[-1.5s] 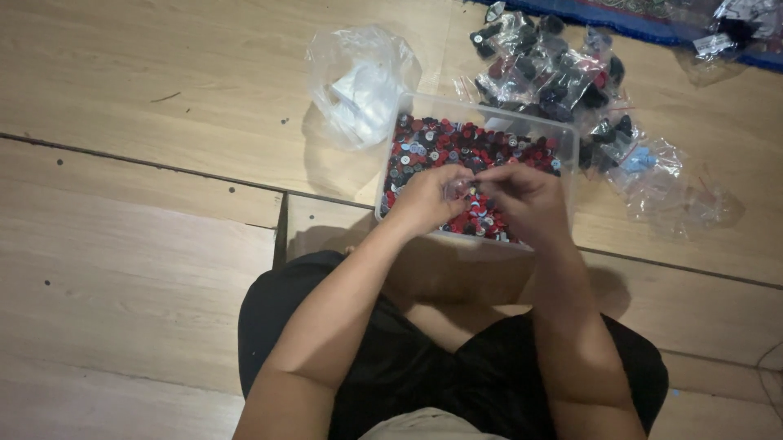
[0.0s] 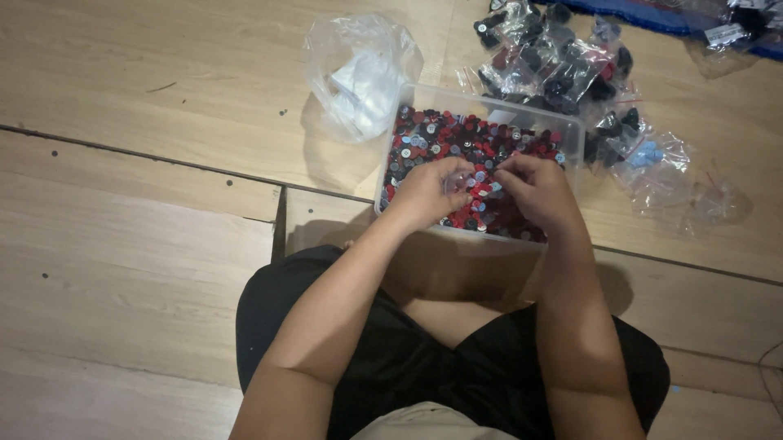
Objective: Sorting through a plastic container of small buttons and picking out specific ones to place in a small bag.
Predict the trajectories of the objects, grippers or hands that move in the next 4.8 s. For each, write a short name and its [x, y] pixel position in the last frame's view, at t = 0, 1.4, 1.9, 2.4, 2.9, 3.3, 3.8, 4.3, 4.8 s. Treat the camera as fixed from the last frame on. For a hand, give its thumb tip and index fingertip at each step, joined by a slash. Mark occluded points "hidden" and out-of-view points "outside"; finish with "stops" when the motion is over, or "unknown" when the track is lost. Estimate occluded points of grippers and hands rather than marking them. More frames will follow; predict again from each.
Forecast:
small clear zip bag of dark buttons: [456, 182] [455, 179] [454, 180] [439, 160] [448, 167] [449, 168] [444, 163] [453, 171] [446, 167]
left hand: [469, 199]/[470, 170] [468, 194]/[467, 168] [469, 194]/[467, 169] [453, 168]/[447, 143] [461, 179]/[455, 151] [457, 173]/[456, 151] [455, 175]/[453, 150] [463, 184]/[460, 159] [458, 180]/[455, 154]
right hand: [498, 177]/[498, 175] [495, 187]/[488, 174] [506, 173]/[496, 165] [494, 180]/[483, 167] [475, 179]/[474, 176] [472, 168]/[467, 160] [469, 180]/[469, 179] [474, 171]/[473, 160] [470, 181]/[469, 177]

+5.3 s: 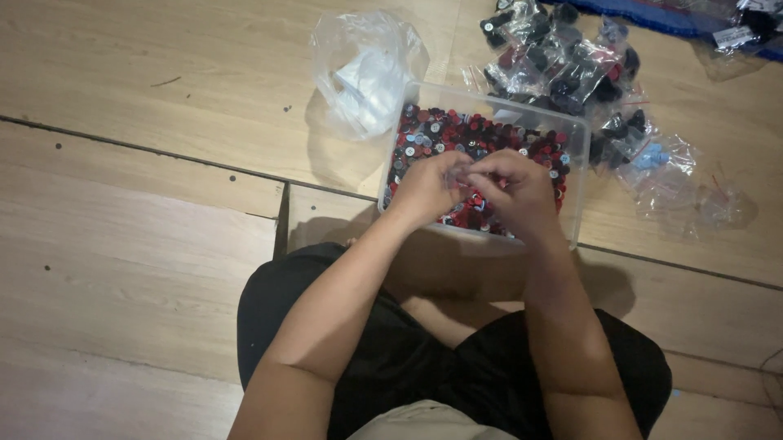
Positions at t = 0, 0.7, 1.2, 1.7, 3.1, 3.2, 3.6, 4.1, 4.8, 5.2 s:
small clear zip bag of dark buttons: [456, 176] [455, 177] [455, 173] [459, 176] [475, 174] [477, 175] [475, 179] [474, 183] [651, 193] [654, 162]
left hand: [470, 190]/[469, 162] [466, 191]/[466, 164] [463, 189]/[464, 161] [466, 192]/[466, 166] [464, 169]/[467, 159] [465, 171]/[467, 164] [462, 170]/[464, 167] [462, 176]/[462, 177] [479, 191]/[477, 169] [479, 196]/[477, 173]
right hand: [476, 177]/[475, 169] [490, 180]/[487, 178] [479, 198]/[477, 190] [479, 180]/[482, 174] [490, 173]/[485, 166] [490, 171]/[486, 165] [485, 176]/[479, 170] [479, 176]/[478, 177] [635, 192]/[652, 186] [687, 159]/[689, 162]

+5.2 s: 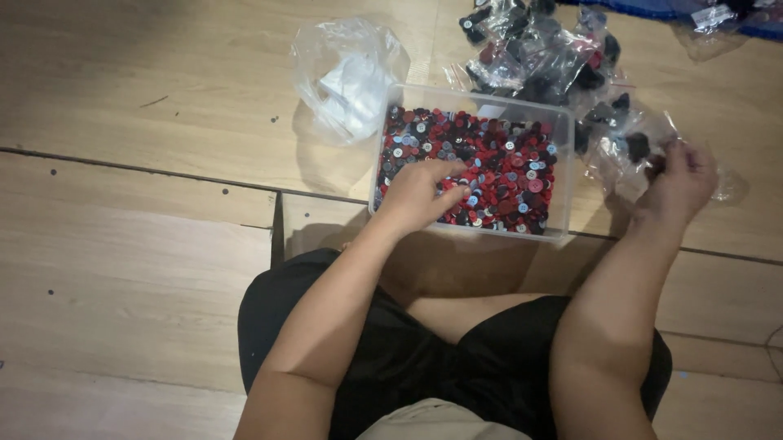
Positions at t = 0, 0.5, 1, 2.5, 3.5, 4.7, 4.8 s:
small clear zip bag of dark buttons: [636, 144] [620, 115] stops
small clear zip bag: hidden [616, 165] [515, 185] [456, 183] [446, 185] [444, 170] [442, 174]
left hand: [466, 190]/[463, 168] [465, 194]/[463, 170] [472, 193]/[465, 150] [453, 189]/[442, 188] [451, 203]/[456, 170] [449, 196]/[446, 143] [450, 201]/[449, 151]
right hand: [673, 140]/[676, 142] [590, 182]/[607, 183] [549, 168]/[538, 167] [464, 191]/[469, 181] [458, 194]/[461, 188] [464, 185]/[465, 179] [459, 187]/[458, 182]

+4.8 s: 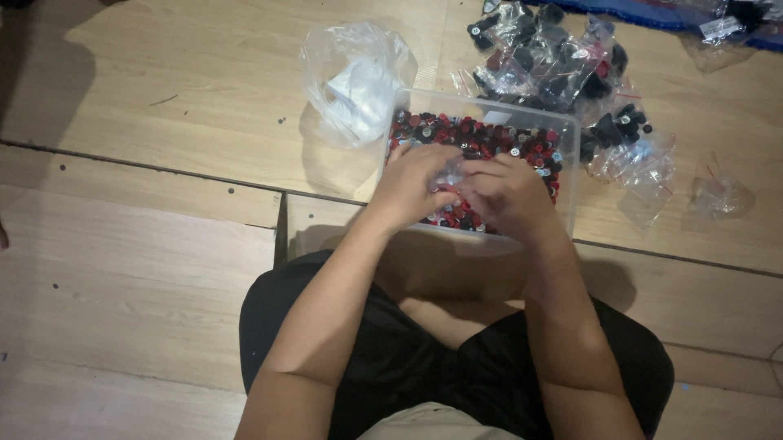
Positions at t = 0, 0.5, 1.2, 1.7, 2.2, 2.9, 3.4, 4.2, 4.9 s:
small clear zip bag: [449, 176] [438, 170] [416, 141] [437, 160] [441, 166] stops
clear plastic container of mixed buttons: [477, 169] [477, 169] [483, 171] [497, 178] stops
left hand: [456, 203]/[457, 154] [443, 181]/[443, 159] [430, 149]/[417, 127] [445, 167]/[440, 142] [449, 173]/[443, 154] [449, 175]/[444, 156] [452, 184]/[449, 160] stops
right hand: [466, 190]/[465, 185] [465, 191]/[453, 171] [462, 210]/[453, 203] [457, 198]/[450, 192] [462, 205]/[458, 198] [460, 191]/[457, 187] [478, 169]/[474, 159] [485, 168]/[481, 170] [478, 170]/[475, 166]

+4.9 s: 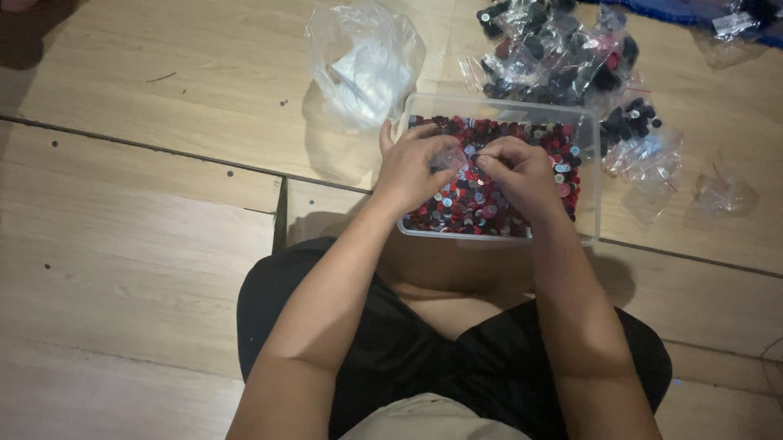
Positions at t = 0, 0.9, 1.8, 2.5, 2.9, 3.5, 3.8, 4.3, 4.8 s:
right hand: [482, 162]/[479, 158] [487, 153]/[485, 146] [471, 174]/[475, 173] [457, 198]/[450, 189] [478, 165]/[476, 162] [453, 217]/[447, 209] [480, 173]/[484, 171] [502, 170]/[498, 160] [502, 162]/[503, 154]

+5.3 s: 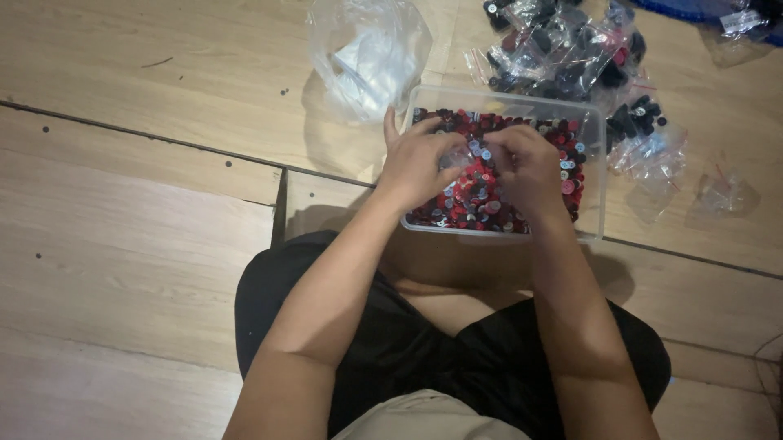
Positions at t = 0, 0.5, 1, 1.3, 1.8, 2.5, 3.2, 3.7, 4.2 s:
right hand: [490, 145]/[488, 136] [481, 173]/[479, 165] [490, 161]/[494, 157] [495, 152]/[498, 151] [486, 174]/[491, 166] [497, 153]/[503, 151] [489, 150]/[486, 142] [479, 150]/[481, 144] [504, 167]/[497, 162]

